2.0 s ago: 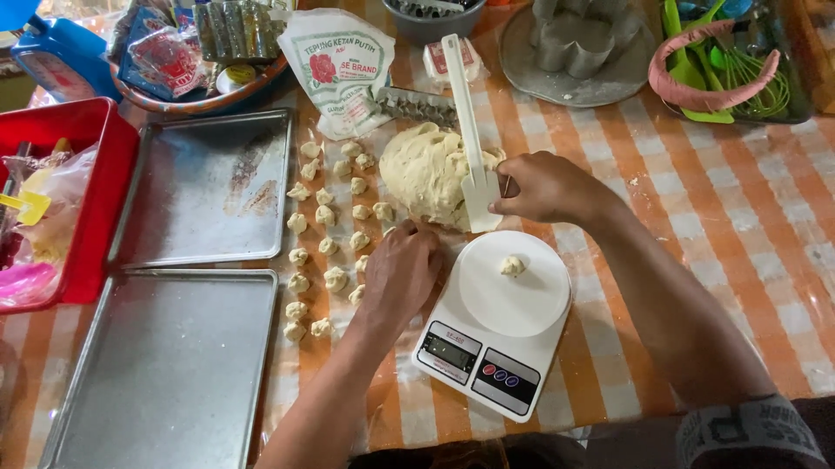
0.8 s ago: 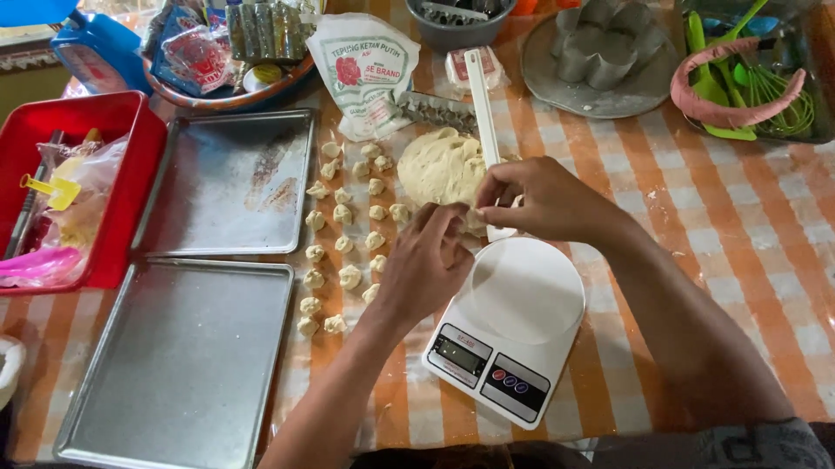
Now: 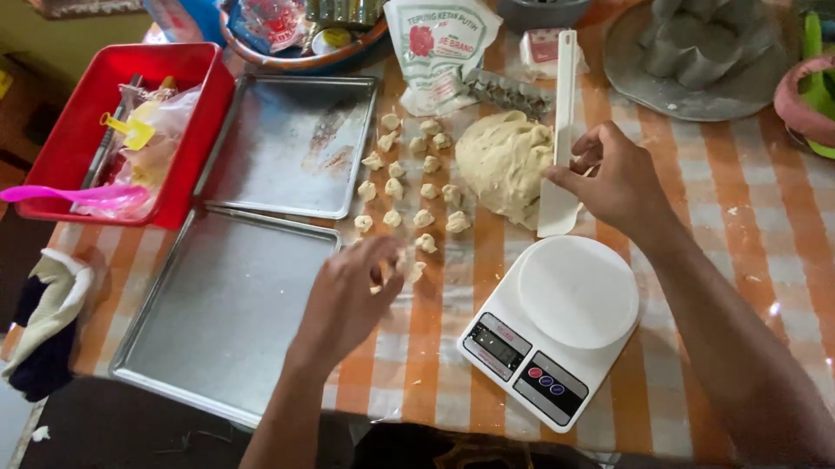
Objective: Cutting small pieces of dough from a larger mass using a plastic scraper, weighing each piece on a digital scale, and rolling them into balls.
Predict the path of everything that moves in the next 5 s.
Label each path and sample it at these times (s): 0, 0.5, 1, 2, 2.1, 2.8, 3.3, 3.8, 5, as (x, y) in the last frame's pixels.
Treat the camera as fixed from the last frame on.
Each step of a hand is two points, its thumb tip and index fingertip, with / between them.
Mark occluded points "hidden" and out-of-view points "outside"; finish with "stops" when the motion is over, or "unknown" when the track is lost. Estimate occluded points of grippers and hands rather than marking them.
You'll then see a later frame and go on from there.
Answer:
white plastic spatula: (564, 134) (566, 135) (599, 104) (605, 114) (600, 123) (573, 159) (553, 162) (579, 143) (610, 131)
small dough ball: (385, 271) (410, 302) stops
left hand: (400, 281)/(408, 256) (410, 312)/(405, 301) (490, 242)/(467, 245) (511, 232)/(502, 239) (510, 232)/(506, 240) (501, 239)/(497, 249) (492, 240)/(490, 253) (504, 221)/(485, 239) (517, 223)/(508, 224)
right hand: (555, 172)/(580, 154) (545, 172)/(579, 163) (565, 174)/(574, 184) (542, 179)/(558, 188) (540, 180)/(555, 199) (527, 203)/(544, 220) (519, 213)/(543, 225) (527, 199)/(546, 213) (553, 185)/(555, 167)

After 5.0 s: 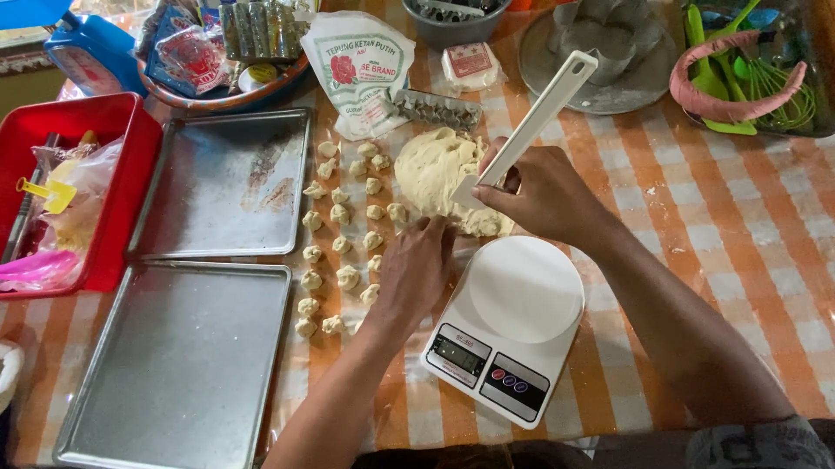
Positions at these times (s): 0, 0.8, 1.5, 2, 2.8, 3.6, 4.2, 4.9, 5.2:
white plastic spatula: (522, 137) (536, 129) (524, 119) (525, 113) (518, 125) (498, 130) (494, 132) (491, 148) (494, 162)
small dough ball: hidden hidden hidden hidden hidden (499, 251) (521, 278) stops
left hand: (457, 232)/(450, 234) (461, 241)/(445, 239) (444, 239)/(450, 223) (441, 248)/(435, 240) (446, 250)/(437, 248) (491, 262)/(496, 244) (490, 256)/(487, 253) (438, 259)/(439, 252) (447, 256)/(446, 250)
right hand: (482, 193)/(482, 175) (483, 183)/(481, 165) (486, 171)/(470, 156) (481, 162)/(475, 161) (473, 176)/(471, 170) (477, 175)/(489, 165) (482, 174)/(486, 159) (481, 184)/(478, 174) (489, 203)/(486, 193)

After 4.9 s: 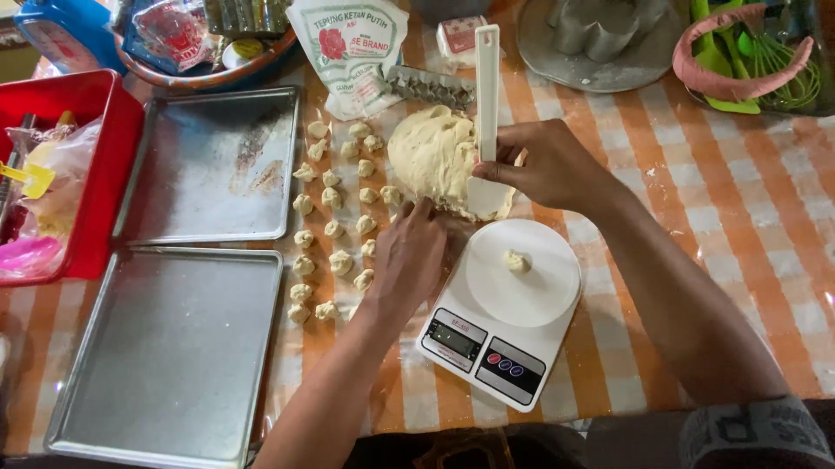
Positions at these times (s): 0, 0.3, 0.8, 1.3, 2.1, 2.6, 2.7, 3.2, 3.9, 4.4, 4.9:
white plastic spatula: (488, 128) (490, 143) (508, 121) (520, 103) (515, 107) (512, 111) (516, 105) (515, 105) (518, 133) (592, 115) (562, 128)
small dough ball: (518, 262) (518, 262) (518, 262) (518, 262) (379, 308) (289, 339) (286, 351) (293, 345) (303, 337) stops
left hand: (433, 244)/(434, 237) (442, 241)/(441, 235) (443, 239)/(440, 232) (440, 243)/(438, 239) (529, 266)/(519, 259) (312, 332)/(311, 322) (302, 345)/(303, 341) (336, 328)/(329, 311) (505, 261)/(495, 254) (461, 210)/(452, 175) (451, 200)/(450, 230)
right hand: (477, 166)/(474, 155) (485, 186)/(482, 175) (484, 167)/(487, 160) (482, 146)/(487, 142) (479, 156)/(486, 154) (473, 162)/(480, 154) (473, 159)/(479, 154) (472, 161)/(480, 160) (472, 171)/(473, 164) (521, 144)/(524, 148) (494, 167)/(501, 162)

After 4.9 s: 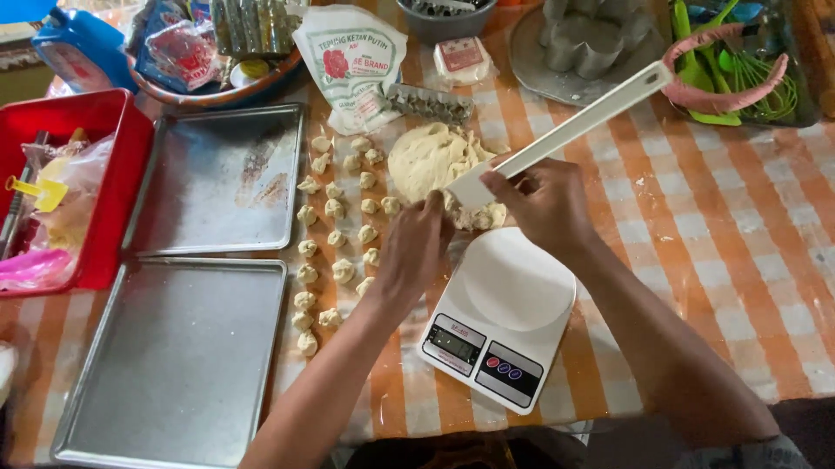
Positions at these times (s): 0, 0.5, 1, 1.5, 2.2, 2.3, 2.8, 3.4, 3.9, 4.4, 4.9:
white plastic spatula: (551, 141) (488, 163) (465, 140) (425, 157) (430, 178) stops
small dough ball: hidden hidden hidden (431, 201) (472, 241) (478, 247) (509, 277) stops
left hand: (448, 209)/(447, 238) (426, 246)/(424, 216) (444, 237)/(427, 226) (426, 202)/(426, 196) (428, 218)/(432, 180) (426, 220)/(435, 181) stops
right hand: (488, 177)/(495, 172) (440, 201)/(456, 207) (444, 194)/(474, 208) (451, 194)/(452, 160) (465, 194)/(464, 178) (487, 206)/(484, 191) (514, 284)/(499, 270) (507, 198)/(511, 211) (507, 197)/(511, 212) (509, 197)/(513, 212) (485, 208)/(498, 182)

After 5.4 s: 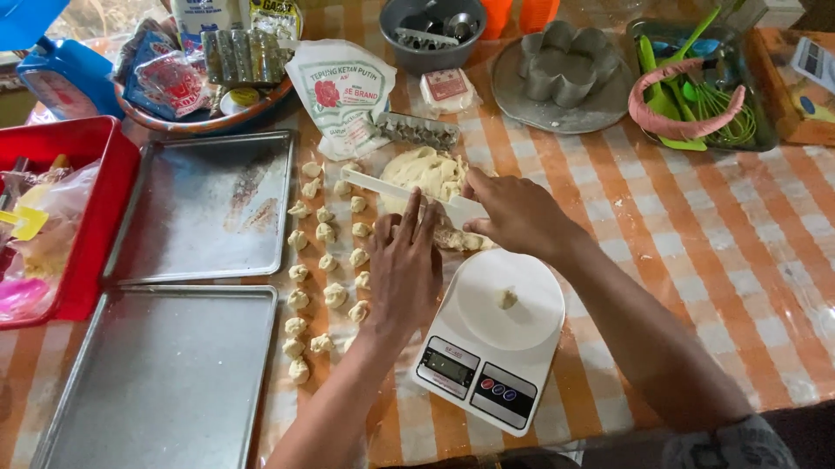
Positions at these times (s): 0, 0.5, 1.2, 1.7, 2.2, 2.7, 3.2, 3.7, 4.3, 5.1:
white plastic spatula: (420, 199) (428, 193) (425, 194) (433, 189) (449, 125) (440, 112) (519, 118) (503, 142) (474, 174) (483, 167)
left hand: (433, 250)/(438, 207) (468, 255)/(463, 253) (461, 257)/(448, 258) (336, 203)/(333, 200) (363, 197)/(360, 190) (458, 237)/(422, 231) (450, 226)/(438, 233) (435, 247)/(432, 257) (431, 259)/(428, 272) (438, 248)/(427, 270)
right hand: (469, 230)/(470, 202) (469, 224)/(474, 203) (466, 219)/(472, 206) (472, 220)/(475, 205) (477, 182)/(483, 176) (475, 176)/(489, 153) (468, 191)/(479, 148) (461, 193)/(474, 193) (444, 223)/(457, 226) (451, 225)/(464, 224)

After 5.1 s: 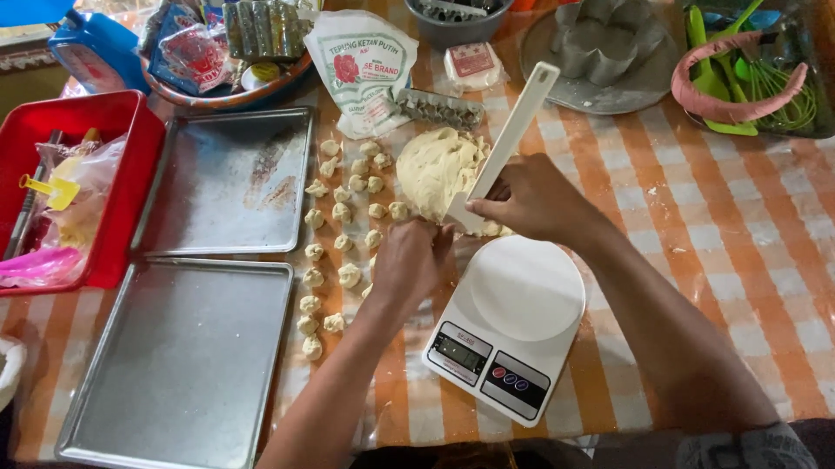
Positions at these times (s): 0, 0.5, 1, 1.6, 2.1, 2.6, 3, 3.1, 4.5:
white plastic spatula: (504, 149) (529, 112) (470, 145) (479, 154) stops
left hand: (454, 233)/(442, 254) (441, 225)/(451, 207) (454, 214)/(459, 227) (447, 208)/(448, 206) (447, 198)/(459, 238) (440, 244)/(437, 242) stops
right hand: (468, 209)/(482, 208) (499, 177)/(487, 123) (501, 182)/(515, 186) (508, 191)/(508, 181) (453, 231)/(447, 212) (518, 260)/(509, 253) (530, 226)/(516, 229) (528, 207)/(520, 209) (523, 177)/(530, 205)

